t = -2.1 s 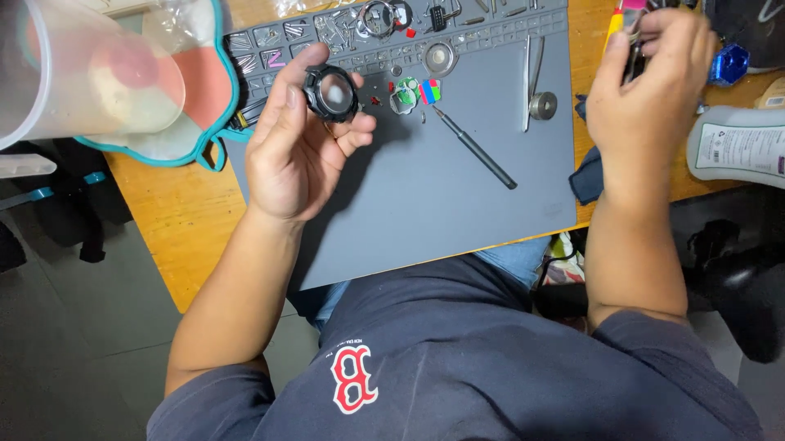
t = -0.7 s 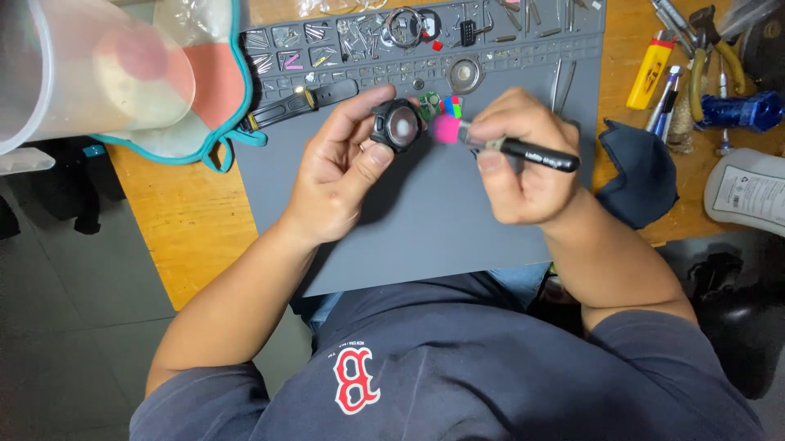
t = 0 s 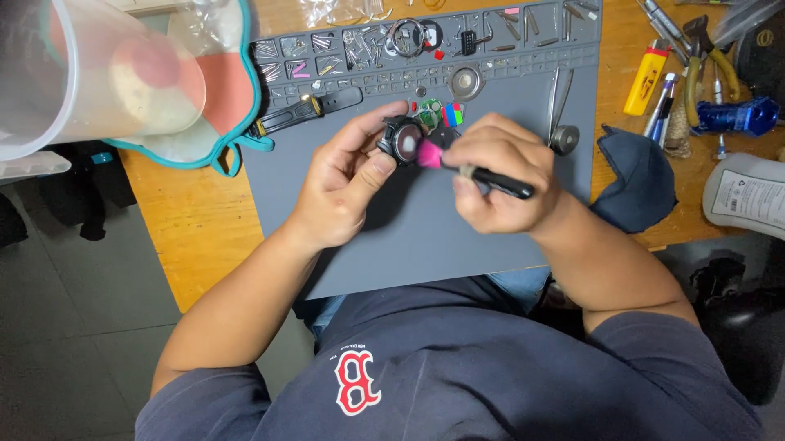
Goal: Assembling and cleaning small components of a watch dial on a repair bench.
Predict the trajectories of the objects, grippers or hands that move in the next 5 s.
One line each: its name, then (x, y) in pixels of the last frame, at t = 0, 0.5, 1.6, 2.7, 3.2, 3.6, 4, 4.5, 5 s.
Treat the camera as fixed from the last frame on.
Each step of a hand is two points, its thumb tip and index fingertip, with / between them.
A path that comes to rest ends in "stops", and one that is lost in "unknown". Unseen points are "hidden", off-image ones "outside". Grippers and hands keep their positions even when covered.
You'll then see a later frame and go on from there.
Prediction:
black round watch case: (402, 141) (404, 139) (400, 137) (397, 144) (402, 153) (403, 153) (409, 157) (415, 163) (422, 170)
pink-bristled brush with black handle: (473, 173) (506, 163) (486, 156) (458, 194) (476, 204) (455, 207) (476, 195) (483, 195) (496, 169)
left hand: (391, 159)/(401, 108) (391, 156)/(399, 107) (385, 151)/(396, 106) (389, 154)/(401, 119) (386, 154)/(412, 126) (389, 154)/(412, 128) (404, 168)/(418, 133) (408, 170)/(426, 139) (414, 184)/(427, 144)
right hand: (455, 173)/(449, 156) (486, 166)/(479, 146) (467, 158)/(465, 138) (442, 200)/(439, 178) (459, 205)/(458, 187) (442, 215)/(431, 188) (456, 199)/(453, 177) (461, 200)/(453, 187) (476, 174)/(472, 156)

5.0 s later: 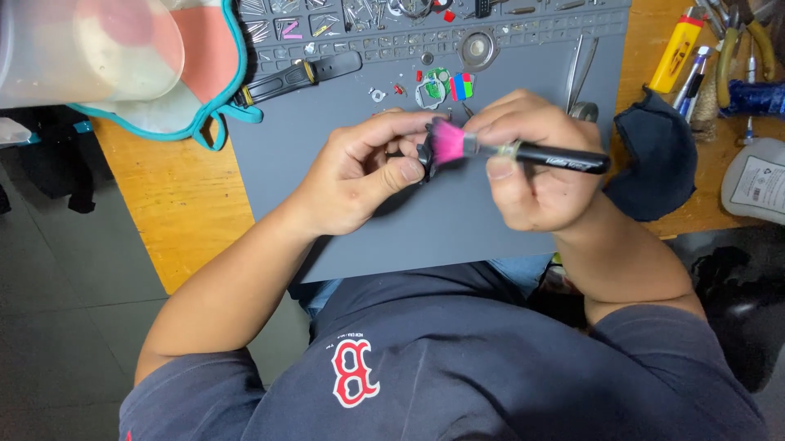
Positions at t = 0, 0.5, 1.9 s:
pink-bristled brush with black handle: (515, 151) (522, 147) (542, 121)
left hand: (419, 166)/(435, 119) (417, 160)/(438, 107) (411, 159)/(427, 101)
right hand: (492, 156)/(488, 135) (500, 151)/(491, 134) (523, 121)/(519, 108)

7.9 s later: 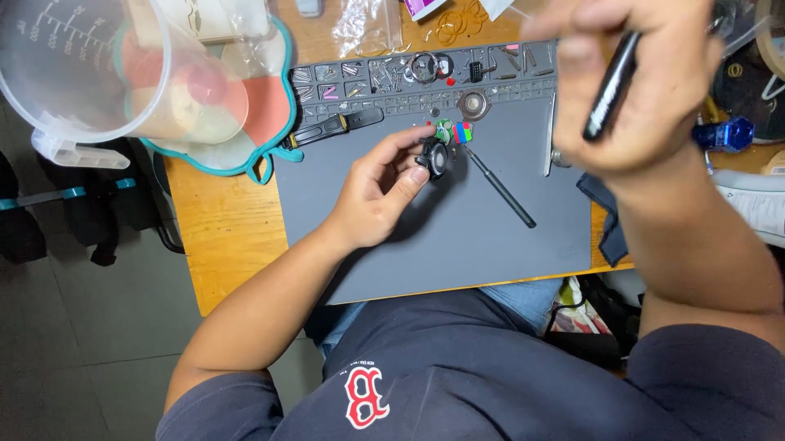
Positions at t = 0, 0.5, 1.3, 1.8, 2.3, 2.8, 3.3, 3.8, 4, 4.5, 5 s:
black round watch case: (434, 158) (421, 146) (421, 138) (427, 154) (438, 168) (432, 161) (430, 167) (423, 160) (426, 162) (420, 151) (423, 153)
pink-bristled brush with black handle: (628, 43) (488, 157) (492, 169) (505, 146) (506, 162) (460, 191) (519, 156) (490, 166) (490, 170) (472, 170) (470, 206)
left hand: (423, 172)/(430, 131) (411, 154)/(420, 118) (404, 148)/(415, 110) (410, 156)/(430, 128) (445, 189)/(435, 137) (440, 178)/(428, 130) (437, 180)/(432, 138) (406, 154)/(446, 154) (414, 161)/(447, 152) (410, 154)/(432, 138) (401, 154)/(437, 140)
right hand: (569, 62)/(578, 33) (476, 160)/(470, 147) (475, 166)/(463, 158) (491, 155)/(479, 142) (496, 155)/(483, 156) (448, 190)/(441, 179) (505, 152)/(492, 152) (490, 164)/(472, 154) (486, 173)/(472, 160) (462, 178)/(459, 157) (456, 203)/(449, 197)

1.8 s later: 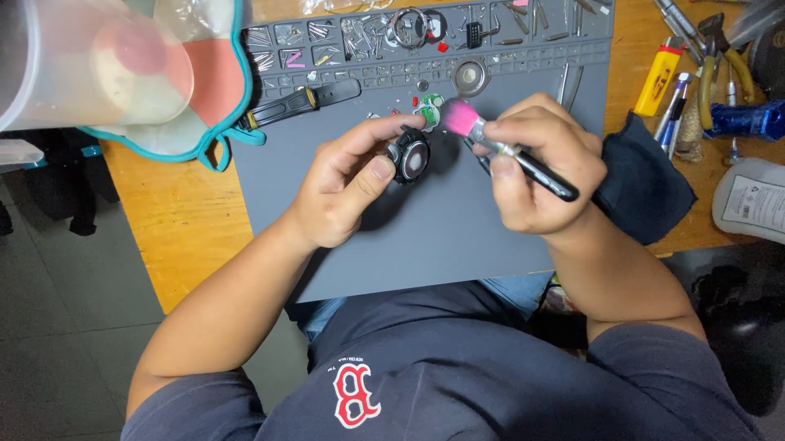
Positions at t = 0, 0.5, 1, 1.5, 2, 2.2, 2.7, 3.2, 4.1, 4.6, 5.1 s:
black round watch case: (410, 156) (425, 169) (418, 162) (416, 169) (406, 161) (410, 164) (402, 147) (403, 153) (438, 223) (427, 215) (421, 215)
pink-bristled brush with black handle: (509, 148) (509, 167) (450, 196) (526, 161) (489, 173) (488, 178) (466, 176) (461, 222) (565, 117) (490, 68) (431, 29)
left hand: (388, 157)/(415, 118) (433, 192)/(422, 128) (427, 177)/(413, 120) (423, 182)/(418, 129) (383, 152)/(436, 147) (394, 162)/(436, 146) (389, 152)/(419, 126) (375, 156)/(424, 132) (433, 248)/(445, 210) (422, 233)/(430, 200) (419, 232)/(424, 200)
right hand: (490, 161)/(476, 140) (497, 159)/(480, 156) (436, 195)/(428, 181) (509, 158)/(492, 151) (489, 174)/(466, 154) (483, 185)/(466, 162) (453, 189)/(450, 158) (444, 219)/(436, 209) (537, 112)/(542, 100) unknown

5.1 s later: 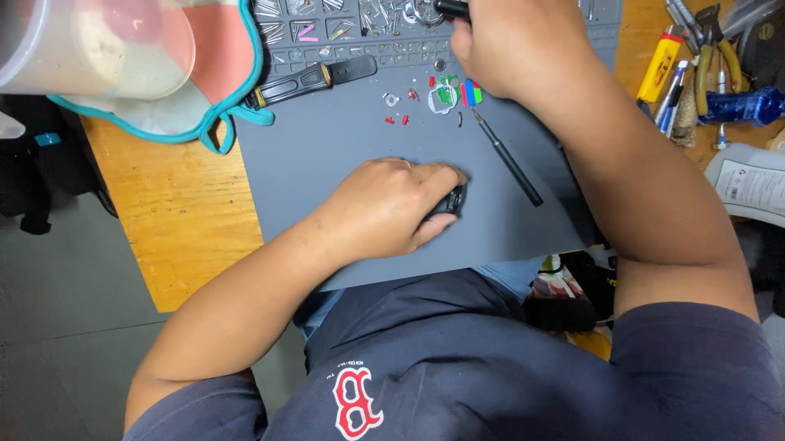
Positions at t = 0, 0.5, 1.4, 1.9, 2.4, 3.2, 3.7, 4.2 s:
black round watch case: (450, 200) (438, 195) stops
pink-bristled brush with black handle: (456, 9) (450, 12) (492, 161) (548, 124) (494, 130) (508, 131) (518, 149) (559, 75)
small red watch part: hidden hidden (451, 147) (434, 111) hidden hidden (453, 136) hidden
left hand: (450, 216)/(456, 184) (436, 218)/(437, 182) (441, 148)/(452, 146) (423, 119)/(434, 115) (416, 108)/(428, 104) (433, 131)/(425, 125) (444, 143)/(439, 136) (430, 125)/(418, 124)
right hand: (462, 23)/(478, 1) (475, 27)/(488, 24) (458, 144)/(466, 137) (547, 152)/(523, 96) (478, 151)/(477, 110) (497, 139)/(484, 118) (510, 147)/(493, 141) (540, 69)/(563, 66)

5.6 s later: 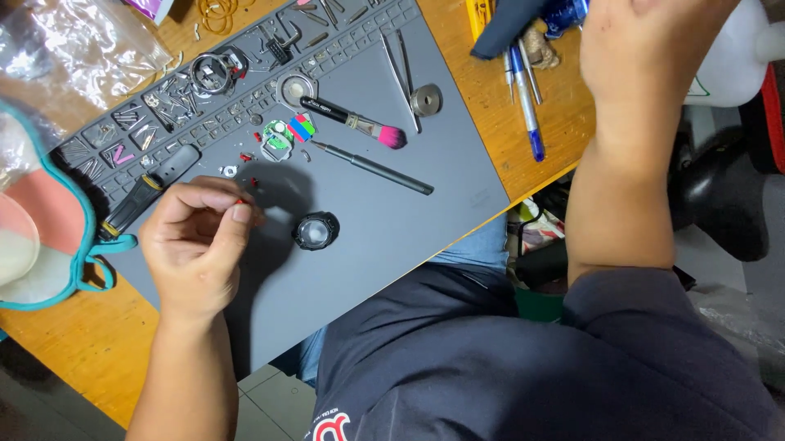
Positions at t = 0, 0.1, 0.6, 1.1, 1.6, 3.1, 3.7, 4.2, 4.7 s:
small red watch part: (240, 202) (242, 201) (254, 187) (239, 193) (222, 200) (222, 231) (226, 230) stops
blue and silver marker pen: (526, 104) (526, 104) (569, 62) (444, 75) (435, 26) (229, 248) (243, 246) (278, 236) (275, 246)
blue marker cap: (536, 145) (536, 145) (484, 97) (429, 47) hidden (235, 88) stops
left hand: (245, 206)/(231, 208) (246, 205)/(230, 205) (245, 202)/(239, 192) (227, 204)/(222, 189) (222, 211)/(216, 195) (211, 230)/(212, 196) (218, 231)/(215, 196) (220, 229)/(217, 198) (223, 226)/(217, 202)

